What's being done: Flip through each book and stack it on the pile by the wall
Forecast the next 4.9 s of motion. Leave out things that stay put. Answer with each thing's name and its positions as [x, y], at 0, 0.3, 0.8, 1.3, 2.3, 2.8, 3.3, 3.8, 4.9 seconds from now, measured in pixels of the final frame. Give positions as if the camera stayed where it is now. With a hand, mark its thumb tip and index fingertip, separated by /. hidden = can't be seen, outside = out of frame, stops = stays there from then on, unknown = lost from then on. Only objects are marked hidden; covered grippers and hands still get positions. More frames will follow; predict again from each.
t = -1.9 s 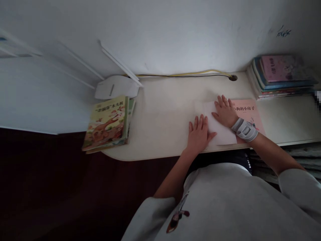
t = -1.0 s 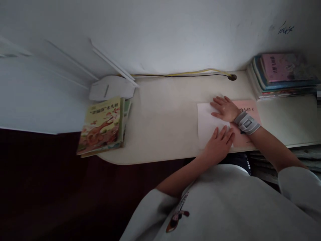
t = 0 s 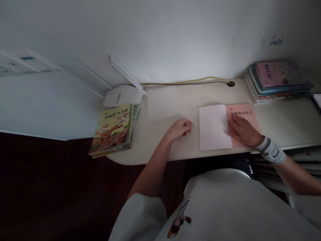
peach picture book with a house on the cover: [229, 127] [224, 127] [225, 127] [219, 132] [218, 126] stops
left hand: [192, 126]/[191, 125] [189, 112]/[200, 116] [236, 131]/[232, 115] [208, 119]/[202, 112] [193, 113]/[194, 110] [220, 132]/[217, 118] [213, 127]/[208, 115] [197, 123]/[191, 118] [193, 115]/[192, 116]
right hand: [229, 132]/[228, 120] [218, 135]/[214, 123] [252, 113]/[248, 104] [240, 127]/[246, 116] [231, 108]/[229, 107] [210, 132]/[208, 116] [219, 126]/[219, 113] [232, 115]/[235, 109] [235, 105]/[238, 109]

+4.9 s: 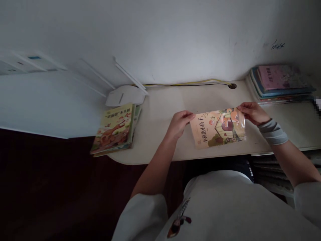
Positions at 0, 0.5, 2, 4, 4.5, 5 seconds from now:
peach picture book with a house on the cover: [218, 128] [218, 129] [218, 130] hidden [276, 74] [276, 74]
clear plastic book cover: hidden hidden [166, 103] hidden [170, 105] [195, 120]
left hand: [195, 116]/[194, 117] [198, 118]/[197, 111] [198, 119]/[199, 122] [250, 90]/[249, 82] [185, 120]/[184, 114] [170, 132]/[169, 128]
right hand: [237, 107]/[239, 111] [231, 112]/[233, 112] [223, 120]/[224, 112] unknown

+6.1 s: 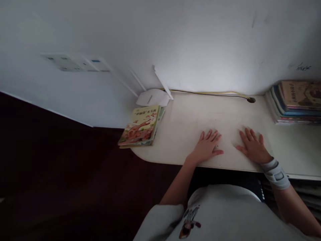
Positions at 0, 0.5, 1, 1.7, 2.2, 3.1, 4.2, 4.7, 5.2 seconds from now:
yellow picture book: [140, 125] [141, 127] [184, 109] [218, 132] [217, 130] [215, 129] [221, 129] [229, 129] [222, 129]
left hand: [224, 152]/[221, 136] [158, 129]/[147, 125] [163, 121]/[164, 119] [205, 136]/[200, 126] [213, 144]/[207, 130] [209, 146]/[209, 141] [239, 138]/[238, 119] [240, 144]/[252, 137] [242, 146]/[246, 142]
right hand: [237, 145]/[241, 132] [244, 139]/[248, 126] [238, 143]/[239, 133] [237, 143]/[238, 133] [217, 153]/[219, 139] outside [229, 143]/[228, 144] [248, 145]/[253, 135] [255, 144]/[252, 135]

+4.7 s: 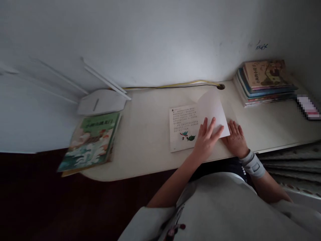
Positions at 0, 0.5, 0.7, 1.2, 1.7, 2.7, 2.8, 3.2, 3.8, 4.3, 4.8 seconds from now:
yellow picture book: [197, 125] [192, 125] [191, 126] [196, 126] [196, 132] [201, 126] [199, 126] [202, 126] [204, 127] stops
clear plastic book cover: [206, 124] [206, 124] [206, 124] [205, 125] [204, 128] [199, 126] [197, 126] [200, 126] [202, 127] stops
left hand: [213, 136]/[222, 127] [216, 137]/[220, 132] [216, 137]/[220, 132] [222, 137]/[225, 129] [224, 143]/[226, 136] [203, 130]/[200, 114] [190, 128]/[182, 115] [185, 131]/[176, 119] stops
right hand: [223, 135]/[226, 124] [228, 133]/[225, 124] [231, 133]/[226, 124] [227, 132]/[227, 123] [226, 132]/[228, 122] [214, 136]/[215, 122] [201, 143]/[200, 125] [200, 144]/[197, 125] [201, 143]/[201, 124] [201, 127]/[203, 112] [201, 127]/[207, 112]

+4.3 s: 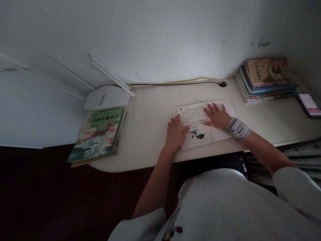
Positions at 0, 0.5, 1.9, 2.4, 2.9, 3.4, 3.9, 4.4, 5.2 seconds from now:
yellow picture book: [207, 124] [206, 124] [210, 121] [211, 120] [228, 120] [227, 119] [229, 118] [224, 116] [224, 120]
clear plastic book cover: [203, 124] [203, 125] [198, 123] [199, 123] [208, 122] [212, 120] [214, 119] [213, 118] [208, 122]
left hand: [188, 125]/[179, 115] [189, 126]/[178, 116] [181, 117]/[182, 118] [197, 105]/[202, 107] [201, 130]/[196, 121] [219, 132]/[213, 121] [220, 132]/[214, 120] [205, 114]/[210, 120] [203, 130]/[191, 117]
right hand: [203, 123]/[204, 108] [202, 123]/[208, 108] [213, 133]/[212, 118] [218, 121]/[214, 115] [237, 114]/[237, 106] [237, 120]/[239, 112] [245, 116]/[241, 107] [212, 136]/[208, 116] [204, 123]/[200, 117]

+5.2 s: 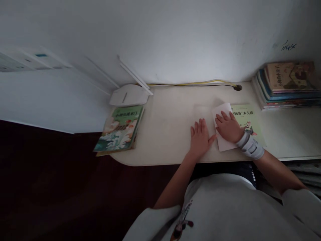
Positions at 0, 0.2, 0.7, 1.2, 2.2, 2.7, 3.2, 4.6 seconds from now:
yellow picture book: [238, 126] [237, 126] [236, 124] [238, 124] [237, 124] [238, 124] [236, 125] [230, 125]
left hand: [216, 134]/[204, 119] [218, 136]/[203, 121] [217, 137]/[204, 122] [216, 139]/[204, 123] [214, 144]/[214, 146] [213, 144]/[213, 147] [209, 136]/[208, 130] [237, 149]/[230, 127]
right hand: [217, 127]/[213, 120] [214, 127]/[207, 119] [219, 142]/[218, 128] [220, 132]/[219, 123] [217, 145]/[214, 128] [217, 143]/[217, 126] [223, 127]/[220, 115] [220, 105]/[220, 98]

